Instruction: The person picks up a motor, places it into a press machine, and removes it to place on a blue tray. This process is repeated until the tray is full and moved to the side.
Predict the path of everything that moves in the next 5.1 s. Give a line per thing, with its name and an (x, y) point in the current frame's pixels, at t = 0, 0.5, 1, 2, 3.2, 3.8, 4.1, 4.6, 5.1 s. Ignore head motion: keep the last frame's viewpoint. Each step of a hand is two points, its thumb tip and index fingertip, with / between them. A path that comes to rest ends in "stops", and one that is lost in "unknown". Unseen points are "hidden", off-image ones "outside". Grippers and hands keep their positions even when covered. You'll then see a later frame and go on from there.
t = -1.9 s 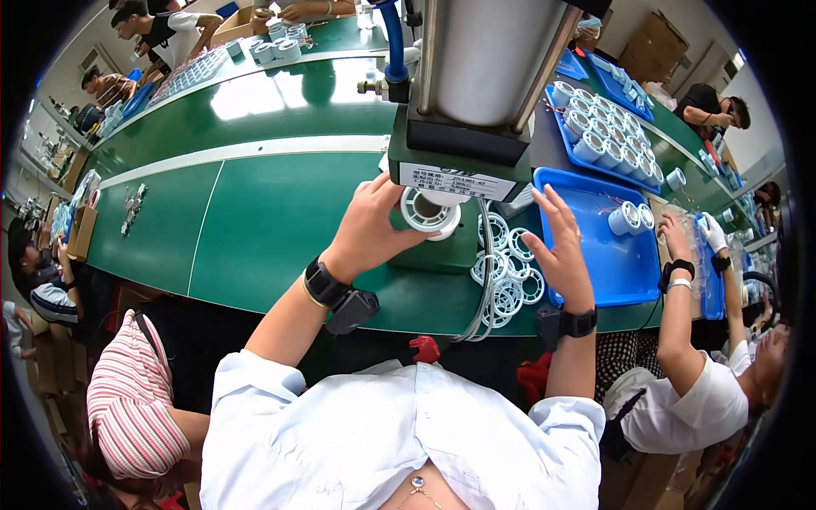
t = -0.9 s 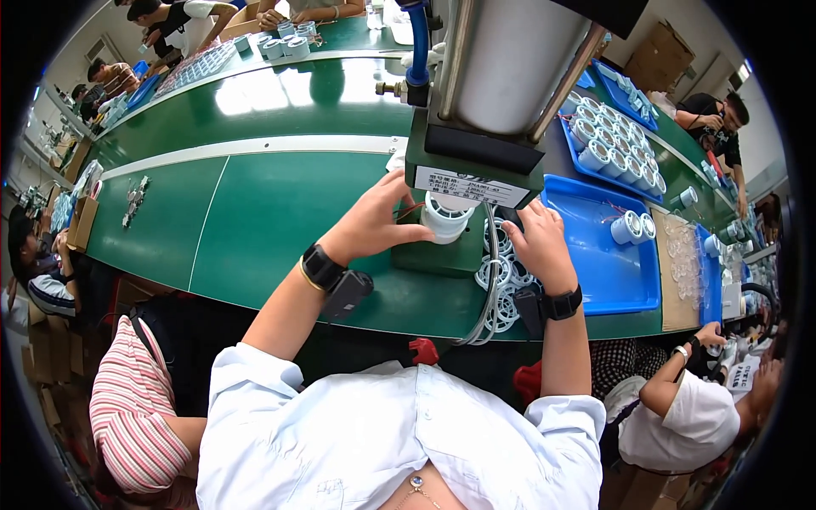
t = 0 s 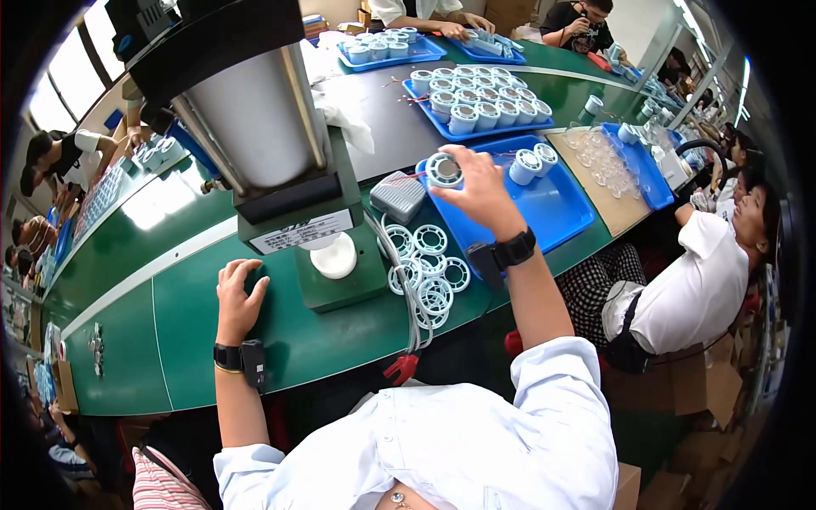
light blue cylindrical motor: (444, 171) (499, 159) stops
light blue cylindrical motor: hidden hidden hidden (170, 148) (170, 148) (170, 148) (170, 148) (168, 136) (188, 254)
left hand: (262, 282)/(256, 266) (258, 279)/(253, 266) (260, 277)/(253, 264) (263, 266)/(258, 256) (265, 259)/(255, 235) (182, 171)/(175, 168) (192, 158)/(186, 150) (189, 154)/(184, 141) (212, 269)/(209, 233)
right hand: (432, 194)/(443, 147) (491, 174)/(502, 137) (534, 235)/(533, 240) (541, 235)/(538, 233) (456, 224)/(460, 210) (483, 231)/(483, 220) (483, 227)/(484, 207) (504, 229)/(510, 205) (497, 237)/(498, 236)

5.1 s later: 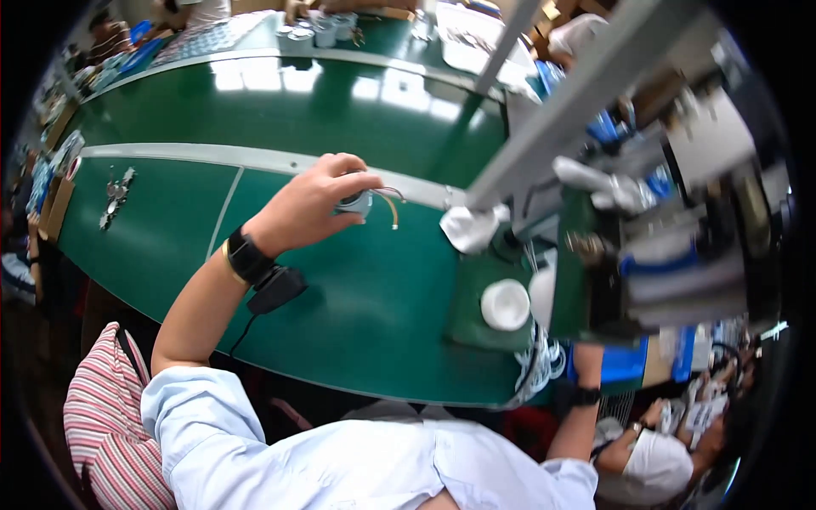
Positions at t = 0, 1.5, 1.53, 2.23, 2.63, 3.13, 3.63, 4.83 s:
light blue cylindrical motor: (354, 200) (449, 379) (457, 385) (481, 392) (483, 391) (483, 388) (509, 326) (505, 309)
light blue spoked plastic ring: hidden (533, 367) (522, 375) (481, 390) (482, 391) (483, 388) (510, 326) (511, 307)
left hand: (351, 221)/(379, 185) (432, 385)/(448, 339) (438, 393)/(456, 348) (460, 402)/(474, 363) (462, 404)/(476, 364) (463, 402)/(476, 363) (491, 353)/(499, 308) (396, 270)/(397, 235)
right hand: (572, 336)/(570, 334) (546, 365)/(546, 353) (536, 370)/(536, 360) (473, 408)/(485, 381) (476, 410)/(486, 374) (475, 412)/(486, 366) (554, 368)/(575, 331) (493, 317)/(508, 275)

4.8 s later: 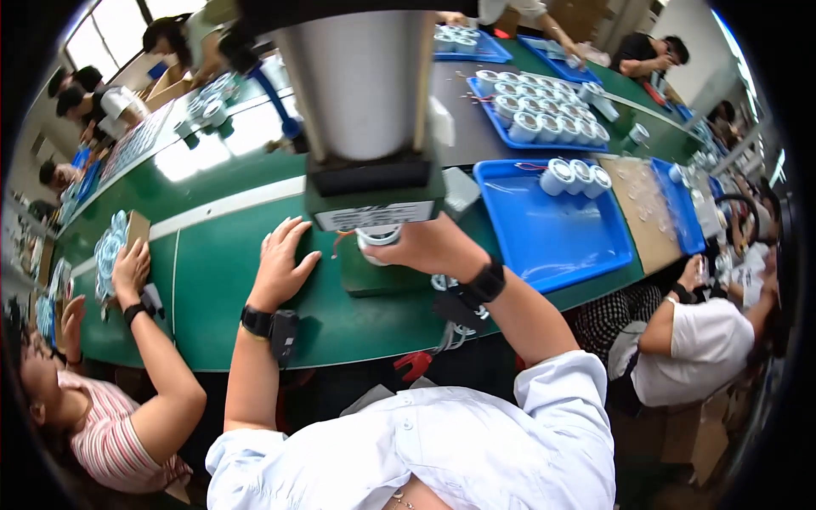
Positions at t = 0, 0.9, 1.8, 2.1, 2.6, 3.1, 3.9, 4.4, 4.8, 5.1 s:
light blue cylindrical motor: (379, 237) (539, 183) stops
light blue spoked plastic ring: (379, 232) (544, 177) stops
left hand: (312, 257)/(302, 228) (323, 255)/(313, 224) (311, 234)/(303, 210) (309, 205)/(297, 185) (314, 210)/(304, 187) (319, 223)/(309, 199) unknown
right hand: (372, 250)/(374, 208) (512, 246)/(513, 222) (503, 248)/(502, 226) (504, 243)/(504, 222) (507, 240)/(509, 220) (506, 244)/(507, 223) stops

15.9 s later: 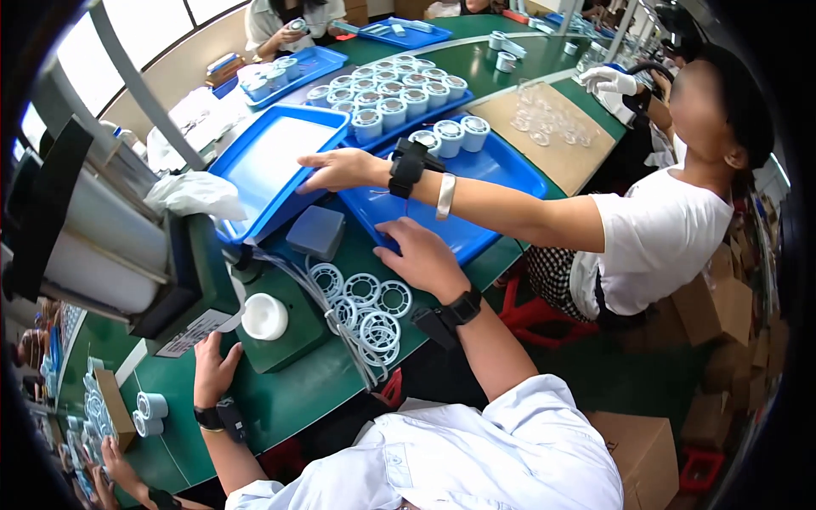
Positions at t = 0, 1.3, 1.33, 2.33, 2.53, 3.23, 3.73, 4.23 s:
light blue cylindrical motor: (152, 405) (179, 382) (182, 381) (235, 390) (235, 399) (254, 351) (281, 290) (295, 278)
blue plastic tray: (272, 166) (225, 178) (223, 178) (311, 158) (329, 155) (273, 178) (273, 178) hidden
left hand: (235, 352)/(223, 320) (197, 389)/(169, 366) (204, 384)/(173, 363) (258, 404)/(213, 381) (256, 411)/(215, 391) (271, 377)/(226, 347) (283, 319)/(253, 288) (168, 401)/(141, 387)
right hand: (379, 252)/(383, 229) (339, 189)/(323, 184) (335, 190)/(319, 185) (325, 199)/(318, 198) (294, 199)/(289, 192) (404, 265)/(397, 231) (394, 254)/(386, 226) (340, 248)/(321, 234)

